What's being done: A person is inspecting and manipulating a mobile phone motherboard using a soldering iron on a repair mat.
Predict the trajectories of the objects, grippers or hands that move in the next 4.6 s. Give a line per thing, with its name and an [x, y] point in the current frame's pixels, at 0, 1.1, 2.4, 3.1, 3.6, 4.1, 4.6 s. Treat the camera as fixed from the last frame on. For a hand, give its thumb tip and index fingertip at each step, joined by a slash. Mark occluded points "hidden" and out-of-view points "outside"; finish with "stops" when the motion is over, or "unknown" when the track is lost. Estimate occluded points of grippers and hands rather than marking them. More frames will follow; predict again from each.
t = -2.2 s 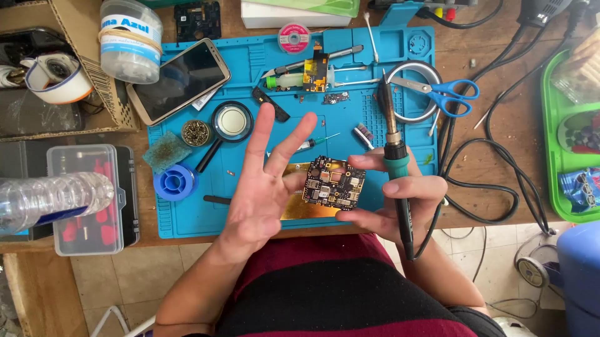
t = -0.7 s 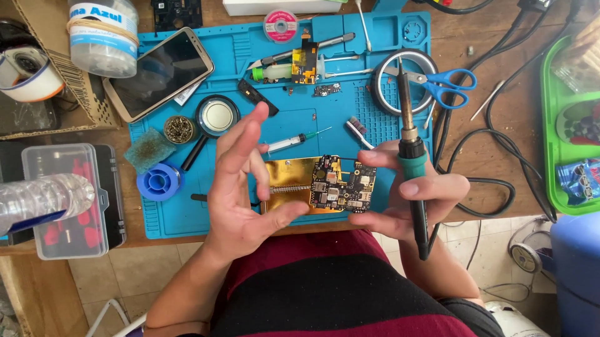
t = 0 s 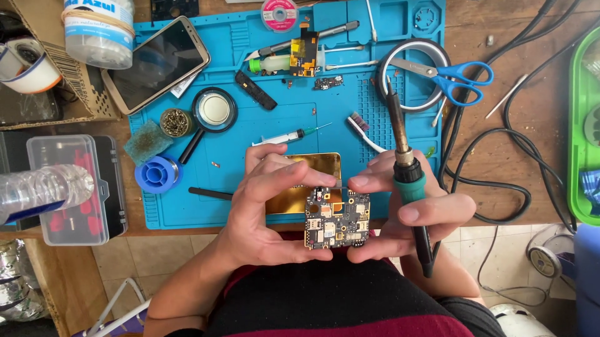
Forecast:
black phone motherboard: [337, 219] [328, 205] [339, 214] [340, 231] [337, 227] [335, 227] [316, 222]
soldering iron with green grip: [410, 185] [406, 178] [425, 190] [415, 181] [428, 196] [416, 190] [409, 180]
left hand: [329, 261]/[304, 170] [298, 194]/[346, 163] [341, 252]/[322, 187] [342, 285]/[321, 192] [335, 259]/[330, 192] [338, 277]/[317, 197] [344, 251]/[318, 180]
right hand: [352, 260]/[411, 216] [342, 240]/[398, 207] [353, 231]/[419, 220] [360, 270]/[417, 212] [351, 250]/[417, 229] [353, 251]/[411, 220] [368, 254]/[406, 211]

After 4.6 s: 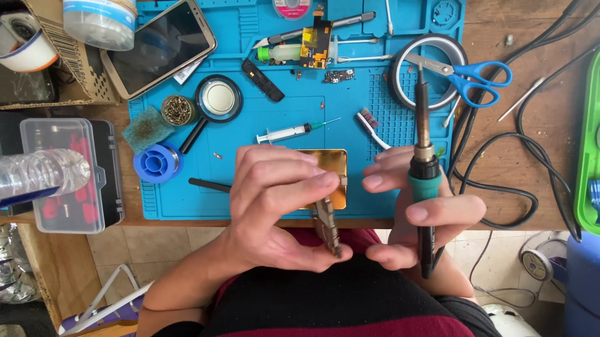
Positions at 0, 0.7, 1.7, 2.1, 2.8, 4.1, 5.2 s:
black phone motherboard: [326, 223] [332, 217] [328, 215] [327, 224] [321, 231] [337, 218] [331, 210]
soldering iron with green grip: [425, 183] [427, 185] [424, 210] [419, 212] [414, 203] [433, 188] [424, 184]
left hand: [354, 254]/[330, 180] [351, 244]/[346, 167] [319, 258]/[355, 144] [313, 261]/[364, 165] [294, 264]/[364, 169] [318, 254]/[347, 169] [322, 257]/[328, 166]
right hand: [376, 257]/[420, 215] [356, 248]/[420, 218] [358, 235]/[422, 242] [352, 238]/[416, 244] [342, 243]/[406, 231] [356, 246]/[423, 219] [349, 236]/[415, 216]

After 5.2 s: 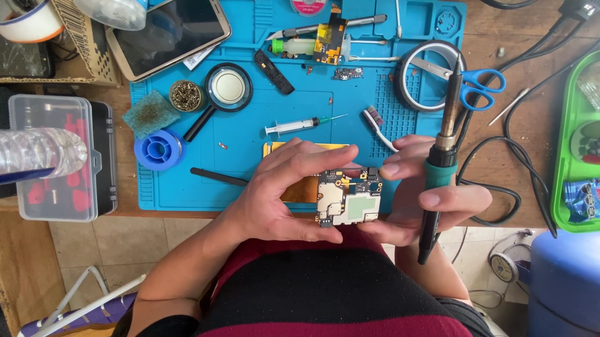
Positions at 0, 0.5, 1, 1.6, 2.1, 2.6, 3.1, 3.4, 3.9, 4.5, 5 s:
black phone motherboard: [349, 197] [349, 200] [346, 200] [334, 175] [330, 176] [346, 179] stops
soldering iron with green grip: [440, 172] [440, 174] [434, 172] [408, 163] [411, 158] [437, 167] [444, 170] [445, 168] [444, 168] [451, 174] [452, 179]
left hand: [339, 242]/[349, 153] [339, 242]/[350, 163] [340, 242]/[349, 159] [360, 190]/[328, 134] [366, 204]/[308, 162] [355, 222]/[288, 202] [353, 224]/[288, 207] [349, 228]/[282, 201] [345, 225]/[281, 202] [349, 215]/[283, 223] [346, 215]/[279, 232]
right hand: [362, 224]/[432, 201] [364, 229]/[433, 203] [359, 229]/[426, 200] [353, 203]/[403, 190] [359, 192]/[407, 185] [375, 197]/[430, 197] [382, 206]/[439, 202] [384, 212]/[442, 200] [369, 225]/[434, 198] [367, 223]/[438, 205] [364, 219]/[435, 209]

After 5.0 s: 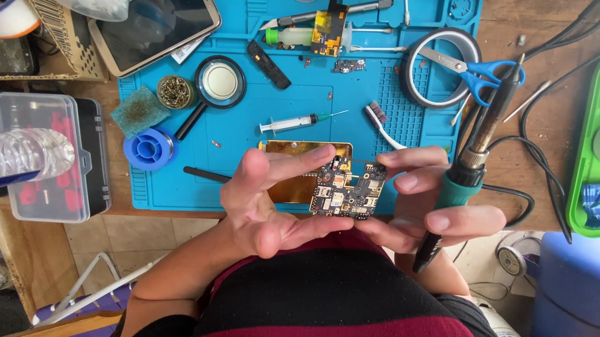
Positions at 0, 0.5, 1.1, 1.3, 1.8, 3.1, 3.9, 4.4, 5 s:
black phone motherboard: [347, 188] [348, 185] [347, 184] [347, 185] [345, 197] [327, 182] [320, 197] [300, 210] [315, 235]
soldering iron with green grip: [459, 188] [461, 189] [460, 193] [462, 191] [469, 193] [410, 167] [403, 179] [396, 206] [506, 175]
left hand: [344, 220]/[265, 249] [349, 219]/[273, 236] [348, 216]/[277, 237] [346, 220]/[272, 239] [326, 228]/[263, 168] [297, 192]/[278, 120] [319, 237]/[326, 150] [297, 260]/[301, 167] [313, 273]/[320, 193]
right hand: [362, 226]/[439, 222] [362, 224]/[438, 224] [360, 224]/[435, 227] [359, 227]/[436, 226] [378, 221]/[448, 230] [340, 213]/[400, 200] [333, 236]/[392, 218] [353, 256]/[380, 242] [467, 180]/[454, 168]

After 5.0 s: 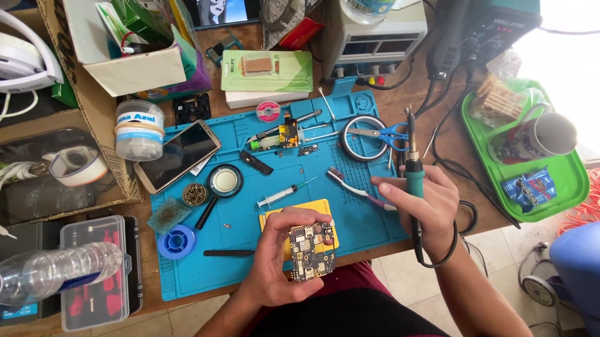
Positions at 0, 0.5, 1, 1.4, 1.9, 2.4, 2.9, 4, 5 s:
black phone motherboard: [312, 251] [286, 214] [303, 228] [309, 236] [313, 233] [307, 232] [300, 230] [301, 229] [311, 235]
soldering iron with green grip: [414, 179] [403, 187] [371, 199] [377, 199] [384, 197] [384, 207] [381, 217] [369, 188] [365, 189]
left hand: [319, 281]/[308, 221] [303, 233]/[274, 194] [312, 255]/[293, 205] [315, 263]/[302, 209] [322, 262]/[297, 208] [318, 260]/[289, 211] [311, 256]/[281, 210] [307, 257]/[283, 206] [313, 271]/[233, 216]
right hand: [398, 190]/[384, 184] [368, 199]/[371, 200] [326, 247]/[346, 223] [327, 263]/[357, 227] [329, 256]/[367, 228] [330, 253]/[365, 235] [323, 249]/[354, 243] [327, 255]/[356, 218] [327, 267]/[354, 221]

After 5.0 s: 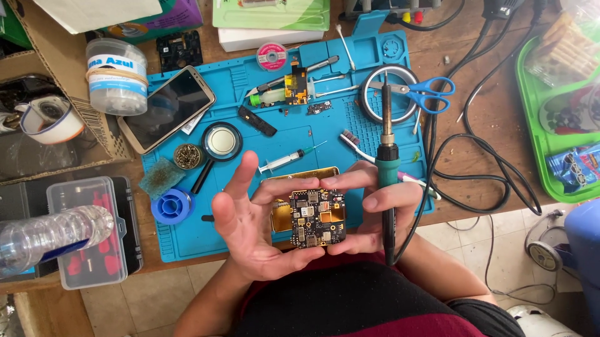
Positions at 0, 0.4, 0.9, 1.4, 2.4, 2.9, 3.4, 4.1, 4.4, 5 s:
black phone motherboard: [318, 218] [321, 219] [321, 218] [328, 204] [346, 178] [345, 181] [353, 175] [346, 180] [352, 172] [341, 209]
soldering iron with green grip: [387, 166] [390, 167] [394, 161] [413, 166] [441, 164] [440, 163] [448, 165] [439, 164] [449, 164] [424, 168]
left hand: [319, 253]/[222, 199] [319, 254]/[220, 200] [322, 254]/[215, 222] [320, 236]/[222, 242] [317, 251]/[230, 228] [326, 266]/[248, 241] [320, 265]/[237, 230] [319, 271]/[235, 229] [318, 271]/[234, 227] [322, 246]/[290, 194]
right hand: [334, 251]/[371, 204] [337, 253]/[374, 205] [341, 249]/[382, 200] [336, 239]/[389, 204] [346, 215]/[408, 197] [343, 218]/[408, 197] [348, 209]/[414, 196] [342, 216]/[406, 197] [347, 205]/[413, 194] [353, 246]/[404, 207]

